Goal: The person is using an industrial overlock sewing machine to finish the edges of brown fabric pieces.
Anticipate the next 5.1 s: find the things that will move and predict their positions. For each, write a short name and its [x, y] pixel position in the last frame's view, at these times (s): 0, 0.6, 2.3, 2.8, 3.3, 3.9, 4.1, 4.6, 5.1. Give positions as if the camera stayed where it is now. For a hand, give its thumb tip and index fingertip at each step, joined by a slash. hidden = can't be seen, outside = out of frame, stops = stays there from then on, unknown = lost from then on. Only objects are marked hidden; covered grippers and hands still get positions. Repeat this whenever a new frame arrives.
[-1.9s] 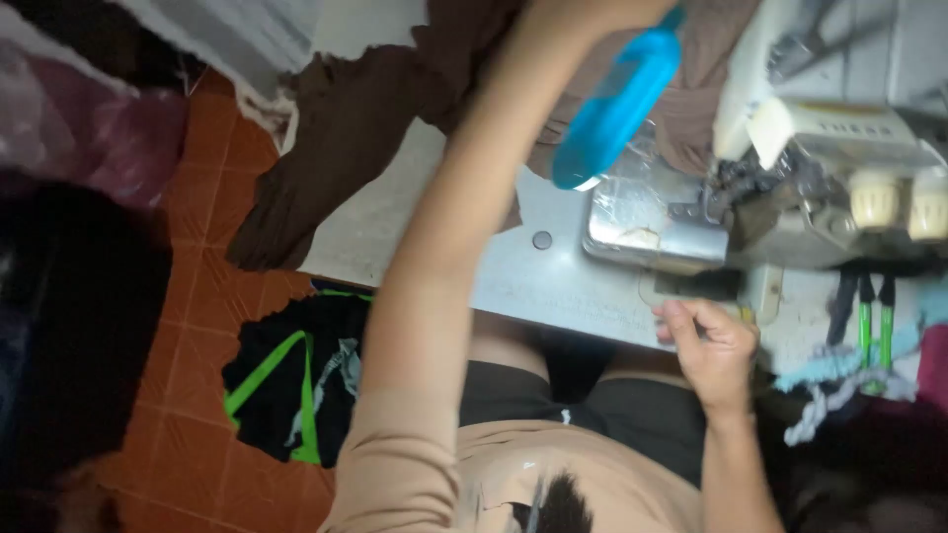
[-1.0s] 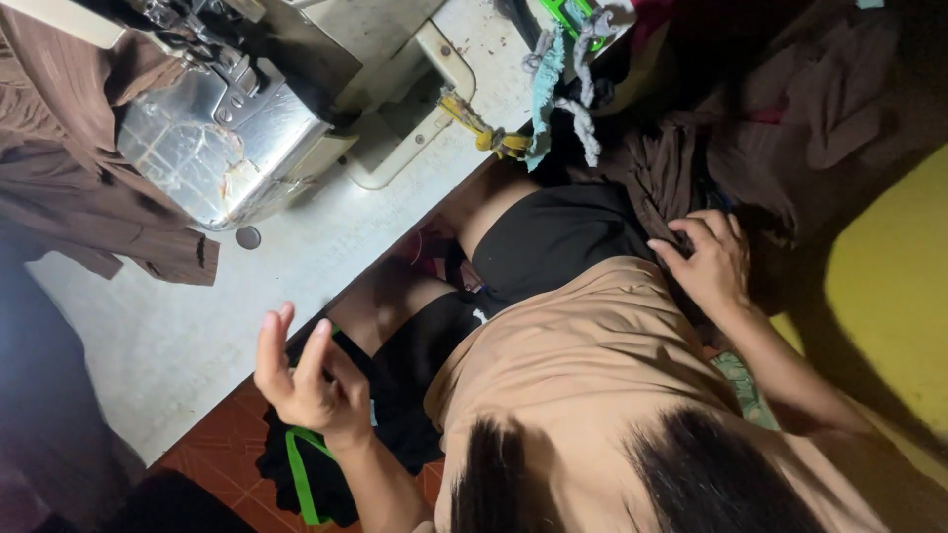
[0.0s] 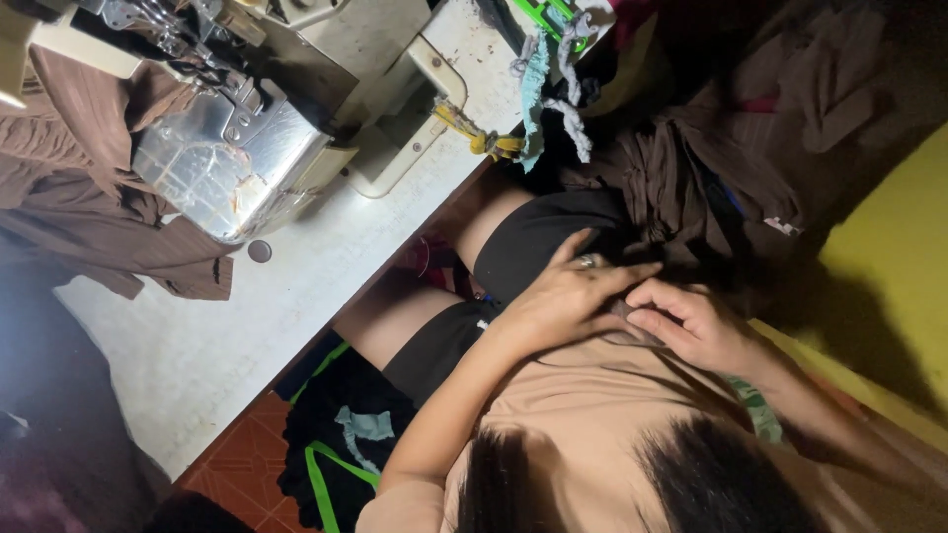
brown ribbed garment: [681, 237] [421, 344] [175, 197] [199, 202] [201, 199] [184, 174] [53, 172] [51, 148] [42, 150]
brown ribbed fabric strip: hidden hidden hidden hidden [21, 382] [148, 380] [269, 253] [250, 233] [266, 208]
left hand: [631, 321]/[653, 266] [289, 386]/[288, 366] [126, 113]/[133, 138] outside outside [112, 337]/[128, 296] [172, 209]/[158, 201] [177, 245]/[163, 262] [189, 181]/[151, 162]
right hand: [639, 311]/[628, 310] [502, 261]/[455, 260] [320, 167]/[352, 190] [334, 155]/[330, 138] [341, 151]/[342, 139] [355, 169]/[350, 156] [357, 174]/[344, 165] [347, 180]/[343, 174] [354, 172]/[351, 164]

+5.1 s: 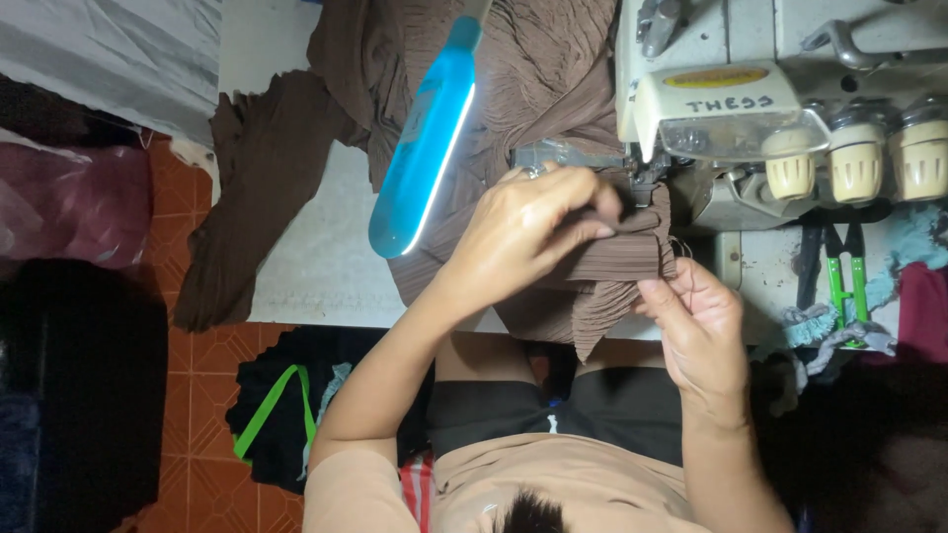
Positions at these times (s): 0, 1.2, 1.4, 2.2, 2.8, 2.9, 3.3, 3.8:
brown ribbed garment: [533, 126] [528, 123] [527, 125] [522, 125] [519, 130] [515, 131] [527, 131] [478, 157]
brown ribbed fabric strip: [592, 259] [607, 266] [607, 256] [577, 223] [573, 236] [571, 235] [521, 215] [432, 259]
left hand: [614, 227]/[611, 202] [611, 215]/[603, 209] [615, 197]/[605, 196] [618, 272]/[643, 251] [653, 347]/[643, 278] [641, 314]/[640, 273] [573, 242]/[617, 215] [580, 246]/[537, 215]
right hand: [645, 279]/[646, 273] [621, 289]/[629, 321] [657, 274]/[654, 313] [646, 275]/[637, 285] [670, 280]/[651, 285] [657, 272]/[640, 290] [648, 221]/[646, 273] [570, 298]/[580, 289]

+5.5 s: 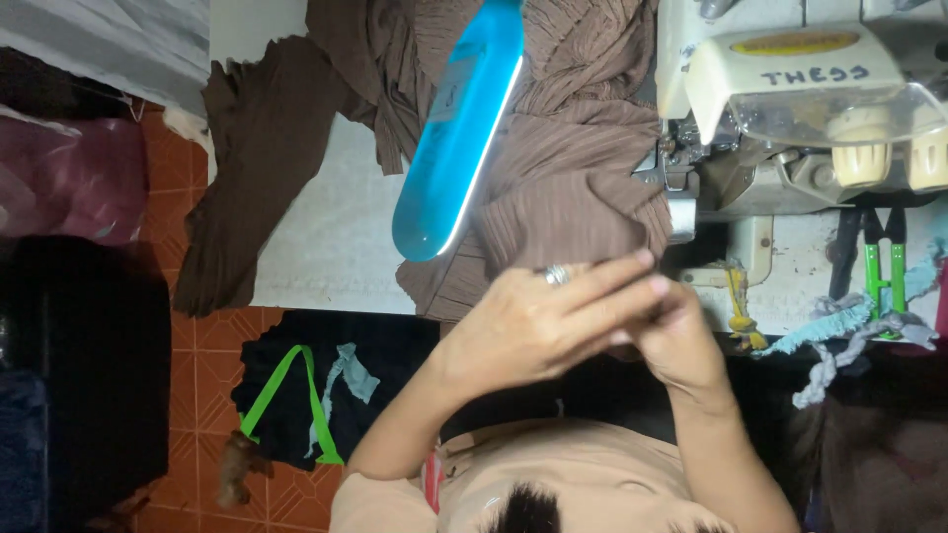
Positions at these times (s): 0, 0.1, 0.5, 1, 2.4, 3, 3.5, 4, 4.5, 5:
brown ribbed garment: [563, 192] [566, 190] [588, 178] [575, 193] [553, 210] [550, 138] [539, 135] [550, 125] [536, 128] [547, 135]
brown ribbed fabric strip: hidden hidden hidden hidden [220, 151] [630, 260] [623, 253] [625, 243] [625, 235] [600, 219]
left hand: [623, 329]/[657, 285] [617, 300]/[643, 244] [629, 214]/[577, 152] [564, 221]/[521, 181] [259, 102]/[182, 70] [650, 218]/[630, 186] [633, 208]/[602, 206] [620, 203]/[603, 214] [617, 178]/[615, 186] [614, 263]/[647, 252]
right hand: [633, 299]/[629, 281] [610, 313]/[612, 280] [636, 275]/[628, 261] [662, 260]/[660, 254] [646, 269]/[651, 237] [656, 280]/[652, 250] [711, 260]/[677, 269] [648, 275]/[644, 275] [674, 257]/[676, 260] [690, 257]/[681, 253]

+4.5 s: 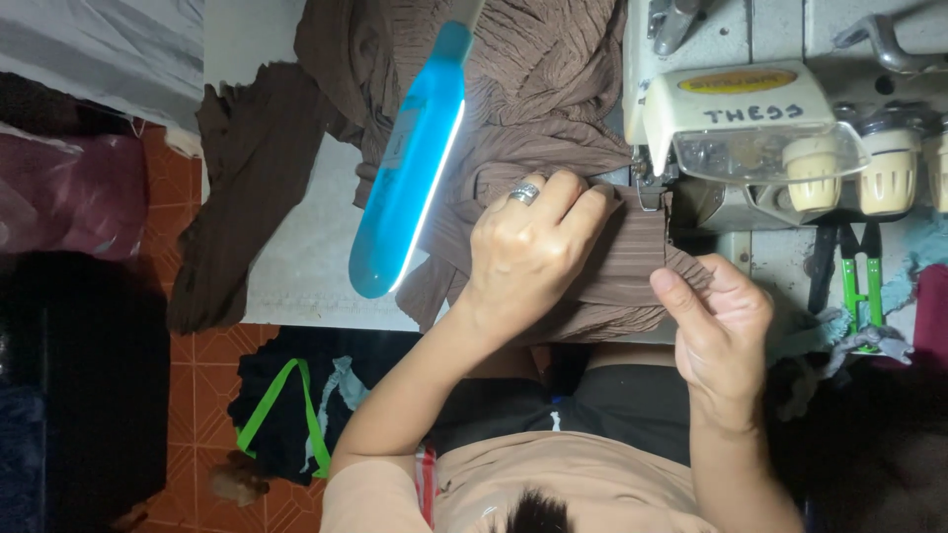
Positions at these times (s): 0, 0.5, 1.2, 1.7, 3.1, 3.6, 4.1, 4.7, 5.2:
brown ribbed garment: [518, 148] [530, 154] [529, 155] [525, 155] [464, 151] [453, 98] [444, 57] [559, 154] [559, 154]
brown ribbed garment: hidden hidden hidden hidden hidden hidden [946, 526] [860, 508] [791, 528]
brown ribbed fabric strip: [607, 252] [584, 236] [581, 239] [579, 242] [438, 234] hidden hidden hidden hidden
left hand: [596, 198]/[594, 206] [594, 281]/[627, 269] [617, 316]/[638, 299] [628, 318]/[640, 298] [510, 287]/[499, 218] unknown
right hand: [658, 272]/[660, 275] [673, 272]/[665, 268] [646, 309]/[632, 260] [668, 305]/[631, 268] [650, 271]/[636, 306] [628, 274]/[620, 307] [669, 421]/[662, 424] [889, 483]/[877, 483] [666, 532]/[661, 508]

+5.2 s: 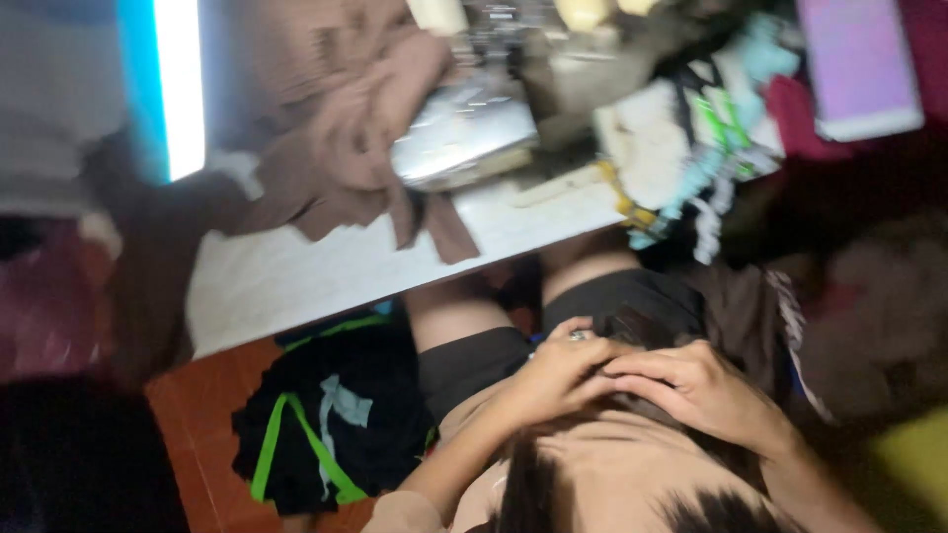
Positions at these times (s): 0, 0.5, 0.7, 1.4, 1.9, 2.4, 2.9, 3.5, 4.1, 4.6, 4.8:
brown ribbed garment: [696, 333] [360, 229] [359, 184] [320, 211] [430, 146] [409, 150] [418, 146] [403, 167] [396, 153] [350, 93] [345, 89]
brown ribbed fabric strip: hidden hidden hidden hidden hidden hidden hidden [116, 247] [61, 236] [478, 165] [477, 162]
right hand: [620, 392]/[611, 375] [486, 248]/[477, 217] [492, 201]/[489, 157] [483, 218]/[489, 184] [548, 163]/[546, 189] [529, 160]/[532, 147] [528, 136]/[521, 100] [525, 140]/[536, 149] [537, 146]/[547, 145] [544, 158]/[550, 152] [539, 159]/[554, 156]

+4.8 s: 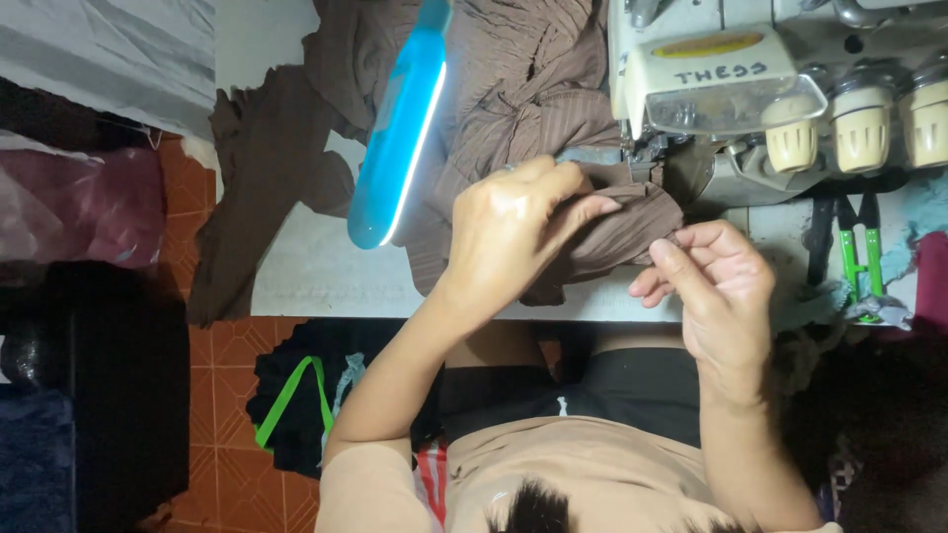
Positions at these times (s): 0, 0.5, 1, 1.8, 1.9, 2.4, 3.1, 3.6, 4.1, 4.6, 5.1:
brown ribbed garment: [511, 148] [508, 140] [503, 135] [496, 154] [499, 156] [501, 154] [491, 167] [497, 157] [442, 165] [527, 229] [534, 243]
brown ribbed fabric strip: [600, 237] [597, 229] [599, 227] [568, 220] [572, 221] [579, 212] [570, 210] [567, 197] [512, 171] hidden hidden
left hand: [614, 207]/[574, 204] [624, 183]/[612, 183] [624, 178]/[599, 174] [624, 248]/[640, 193] [628, 240]/[645, 183] [605, 237]/[632, 215] [616, 261]/[640, 237] [600, 240]/[611, 228] [581, 178]/[589, 132] [424, 270]/[464, 197] [476, 317]/[483, 302]
right hand: [659, 247]/[674, 248] [685, 238]/[669, 247] [654, 240]/[650, 255] [655, 253]/[651, 265] [663, 242]/[659, 255] [674, 225]/[659, 252] [666, 252]/[647, 261] [648, 234]/[640, 260] [669, 212]/[647, 263] [519, 323]/[514, 298] [576, 335]/[571, 303]

